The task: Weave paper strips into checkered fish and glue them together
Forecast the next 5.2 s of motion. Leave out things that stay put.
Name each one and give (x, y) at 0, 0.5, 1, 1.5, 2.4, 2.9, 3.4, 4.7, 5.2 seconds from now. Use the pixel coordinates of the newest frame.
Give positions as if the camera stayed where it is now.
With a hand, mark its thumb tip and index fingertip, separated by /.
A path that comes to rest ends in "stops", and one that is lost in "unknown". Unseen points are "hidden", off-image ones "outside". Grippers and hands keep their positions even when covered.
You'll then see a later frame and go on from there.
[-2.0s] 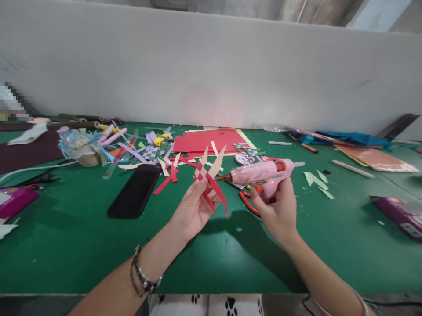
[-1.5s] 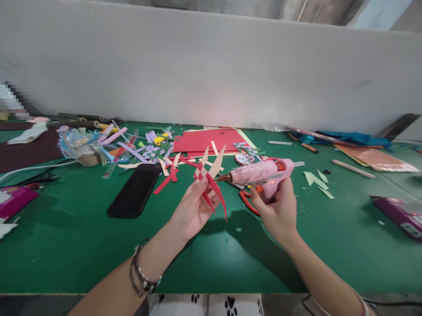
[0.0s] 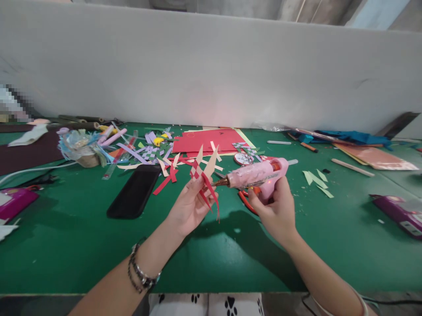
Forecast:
pink hot glue gun: (260, 174) (260, 174) (260, 174) (264, 172) (268, 169) (266, 170) (268, 170) (261, 174) (260, 174)
right hand: (249, 190)/(260, 183) (250, 190)/(260, 184) (251, 190)/(260, 180) (252, 188)/(264, 185) (256, 185)/(268, 176) (254, 186)/(266, 182) (255, 185)/(267, 175) (250, 190)/(260, 184) (250, 192)/(258, 179)

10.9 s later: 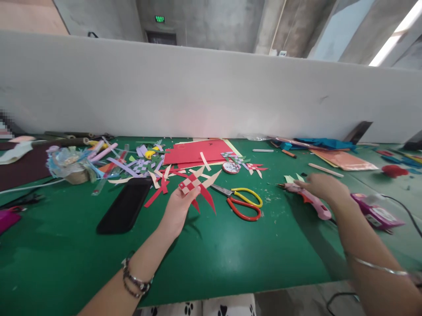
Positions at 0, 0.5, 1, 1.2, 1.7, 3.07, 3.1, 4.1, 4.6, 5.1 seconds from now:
purple and green woven paper fish: (239, 162) (239, 162) (238, 158) (235, 159) (225, 175) (222, 196) stops
left hand: (203, 187)/(196, 190) (198, 182)/(193, 181) (197, 182)/(193, 179) (197, 181)/(190, 181) (198, 183)/(192, 185) (207, 191)/(205, 191) (207, 191)/(205, 191) (208, 195)/(206, 194) stops
right hand: (291, 179)/(306, 184) (236, 162)/(240, 159) (238, 159)/(241, 157) (234, 162)/(237, 161) (230, 174)/(228, 177) (219, 194)/(224, 200) (219, 194)/(224, 200) (217, 193)/(226, 200) (218, 192)/(224, 200) (217, 192)/(228, 200)

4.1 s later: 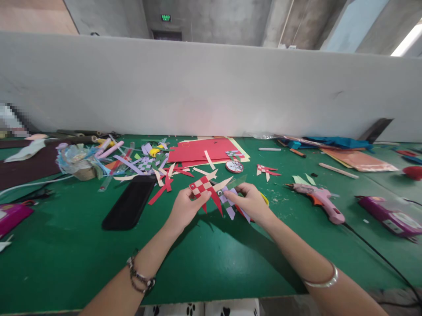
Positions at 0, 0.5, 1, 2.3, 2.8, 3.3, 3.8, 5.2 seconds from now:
red and cream woven paper fish: (201, 187) (201, 187) (200, 188) (207, 185) (209, 182) stops
purple and green woven paper fish: (228, 197) (227, 198) (226, 199) (216, 214) (217, 207) stops
right hand: (222, 193)/(231, 200) (223, 192)/(229, 200) (222, 191)/(233, 200) (218, 206)/(222, 211) (221, 200)/(225, 205) (221, 198)/(225, 201) stops

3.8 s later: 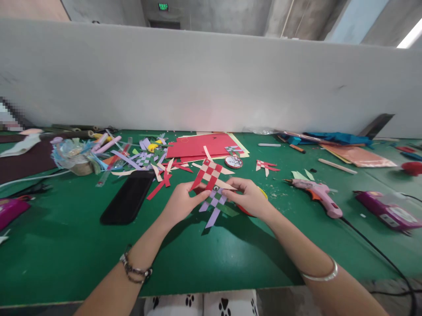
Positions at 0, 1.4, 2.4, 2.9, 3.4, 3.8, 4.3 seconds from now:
red and cream woven paper fish: (210, 174) (210, 175) (209, 175) (210, 172) (208, 176) (198, 174) (188, 169)
purple and green woven paper fish: (216, 198) (216, 199) (213, 199) (213, 196) (216, 201) (210, 195) (207, 188)
left hand: (210, 192)/(211, 193) (210, 191)/(211, 196) (208, 190)/(209, 192) (207, 186)/(206, 188) (183, 169)/(185, 187) (203, 182)/(204, 186) (194, 174)/(193, 176)
right hand: (221, 192)/(224, 196) (222, 191)/(225, 199) (219, 192)/(221, 199) (221, 190)/(223, 197) (222, 191)/(224, 198) (218, 195)/(216, 191) (221, 190)/(226, 193)

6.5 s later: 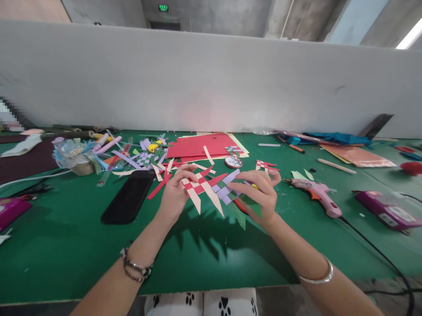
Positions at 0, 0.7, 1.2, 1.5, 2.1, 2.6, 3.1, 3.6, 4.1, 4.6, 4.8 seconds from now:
red and cream woven paper fish: (196, 184) (199, 180) (199, 182) (199, 182) (197, 181) (198, 177) (200, 171) (188, 173) (182, 172) stops
purple and green woven paper fish: (223, 190) (224, 192) (222, 192) (222, 192) (219, 193) (221, 189) (223, 180) (213, 185) (210, 182) stops
left hand: (200, 183)/(195, 184) (185, 167)/(210, 182) (214, 189)/(214, 195) (216, 190)/(213, 196) (213, 191)/(203, 202) (197, 175)/(198, 185) (213, 186)/(217, 181) (212, 185)/(212, 181) (213, 185)/(210, 186) (208, 184)/(208, 186) (209, 184)/(209, 186)
right hand: (239, 186)/(229, 190) (241, 186)/(230, 193) (237, 190)/(229, 196) (236, 190)/(228, 198) (232, 192)/(226, 199) (234, 183)/(226, 188) (220, 185)/(220, 185) (214, 191)/(215, 190) (216, 189)/(220, 189) (224, 182)/(227, 187) (225, 181)/(232, 193)

